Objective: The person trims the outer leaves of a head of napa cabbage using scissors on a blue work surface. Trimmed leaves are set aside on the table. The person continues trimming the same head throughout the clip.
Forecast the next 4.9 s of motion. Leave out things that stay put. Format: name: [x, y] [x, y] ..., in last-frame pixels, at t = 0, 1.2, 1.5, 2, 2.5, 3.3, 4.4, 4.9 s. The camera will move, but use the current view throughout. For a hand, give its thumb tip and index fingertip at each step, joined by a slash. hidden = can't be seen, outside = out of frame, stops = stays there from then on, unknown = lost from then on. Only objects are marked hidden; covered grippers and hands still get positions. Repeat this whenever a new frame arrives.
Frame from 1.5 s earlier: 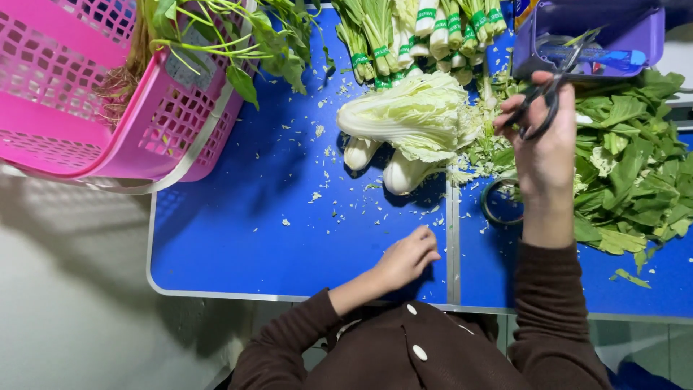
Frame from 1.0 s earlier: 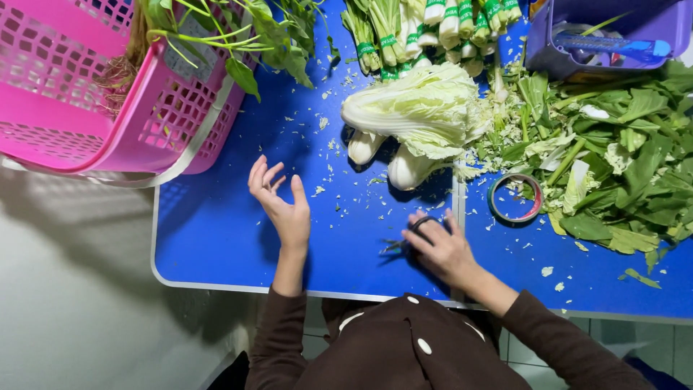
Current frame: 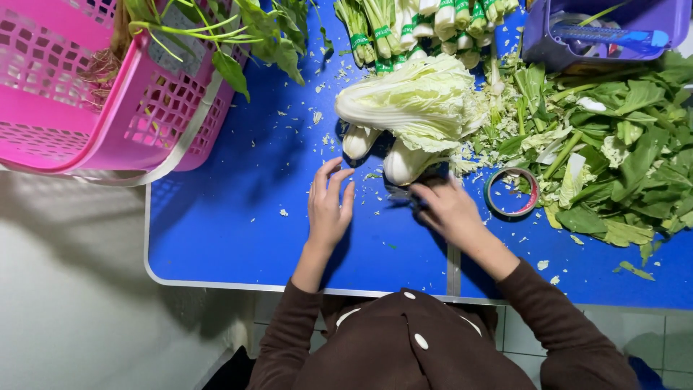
black-handled scissors: [414, 198] [439, 242] [498, 188] [523, 158] [543, 171] [513, 169] [456, 180] [457, 177]
left hand: [351, 183]/[351, 171] [369, 188]/[369, 175] [385, 189]/[385, 176] [462, 201]/[491, 189] [497, 218]/[517, 168] [402, 148]/[387, 92] [370, 132]/[380, 96] [369, 133]/[380, 97]
right hand: [427, 214]/[416, 191] [449, 252]/[439, 225] [501, 190]/[503, 171] [526, 170]/[506, 152] [555, 173]/[520, 157] [515, 181]/[517, 148] [441, 181]/[456, 165] [440, 184]/[452, 166]

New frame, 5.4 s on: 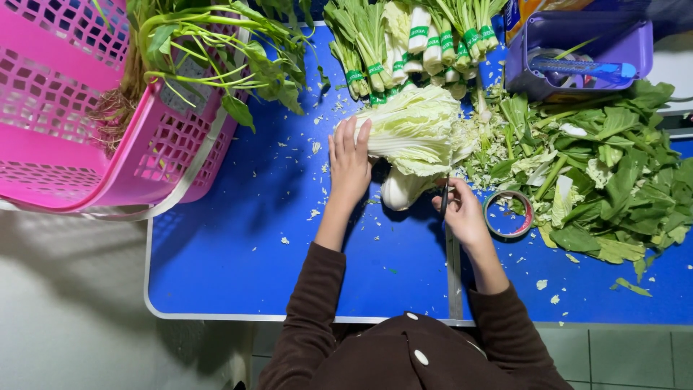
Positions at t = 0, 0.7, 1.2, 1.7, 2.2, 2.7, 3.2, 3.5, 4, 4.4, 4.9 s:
black-handled scissors: [446, 192] [448, 192] [449, 190] [454, 183] [454, 180] [453, 182] [449, 194] [452, 195] [448, 199] [448, 196] [448, 191]

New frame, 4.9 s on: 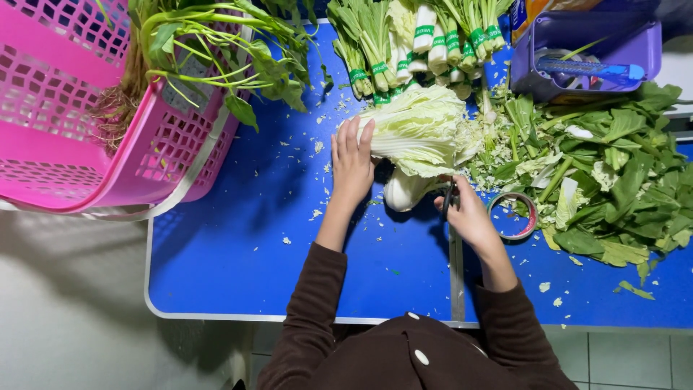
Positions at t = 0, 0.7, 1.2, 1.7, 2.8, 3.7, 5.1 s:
black-handled scissors: [449, 192] [475, 195] [427, 216] [426, 214] [462, 219] [489, 157] [384, 282]
left hand: [364, 154]/[372, 122] [367, 153]/[373, 121] [369, 151]/[375, 120] [371, 151]/[375, 119] [347, 159]/[338, 146] [415, 149]/[423, 100] [202, 56]/[226, 32]
right hand: [431, 200]/[442, 183] [455, 196]/[480, 168] [425, 224]/[431, 195] [427, 221]/[432, 196] [442, 232]/[468, 213] [477, 179]/[494, 144] [369, 299]/[379, 274]

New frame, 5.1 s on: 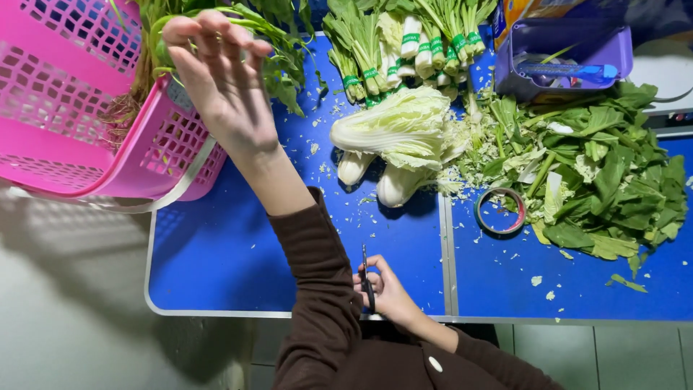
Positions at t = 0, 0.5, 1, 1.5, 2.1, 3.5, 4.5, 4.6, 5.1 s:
black-handled scissors: [366, 277] [363, 289] [421, 206] [458, 143] [457, 141] [455, 133] [458, 135] [456, 134] [449, 139]
left hand: [187, 57]/[207, 39] [223, 23]/[239, 14] [341, 93]/[349, 78] [364, 146]/[352, 121] [364, 150]/[353, 124] stops
right hand: [352, 294]/[362, 270] [351, 305]/[359, 285] [399, 228]/[430, 198] [445, 147]/[465, 127] [472, 138]/[446, 137] [463, 125]/[443, 124] [445, 145]/[462, 123] [443, 142]/[456, 124] [436, 148]/[448, 132]

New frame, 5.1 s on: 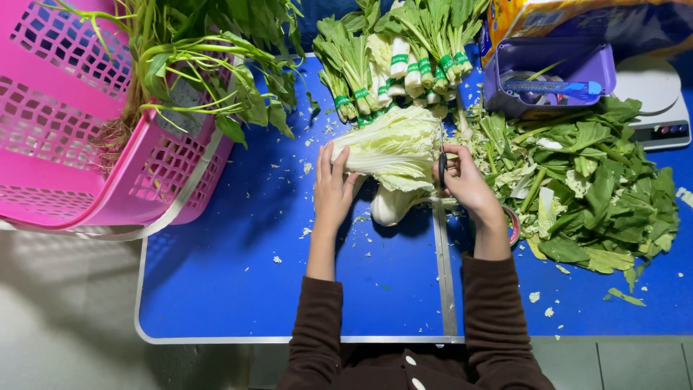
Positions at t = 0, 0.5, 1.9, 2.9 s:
right hand: [430, 168]/[441, 151] [436, 169]/[456, 157] [437, 178]/[454, 146] [435, 164]/[451, 143]

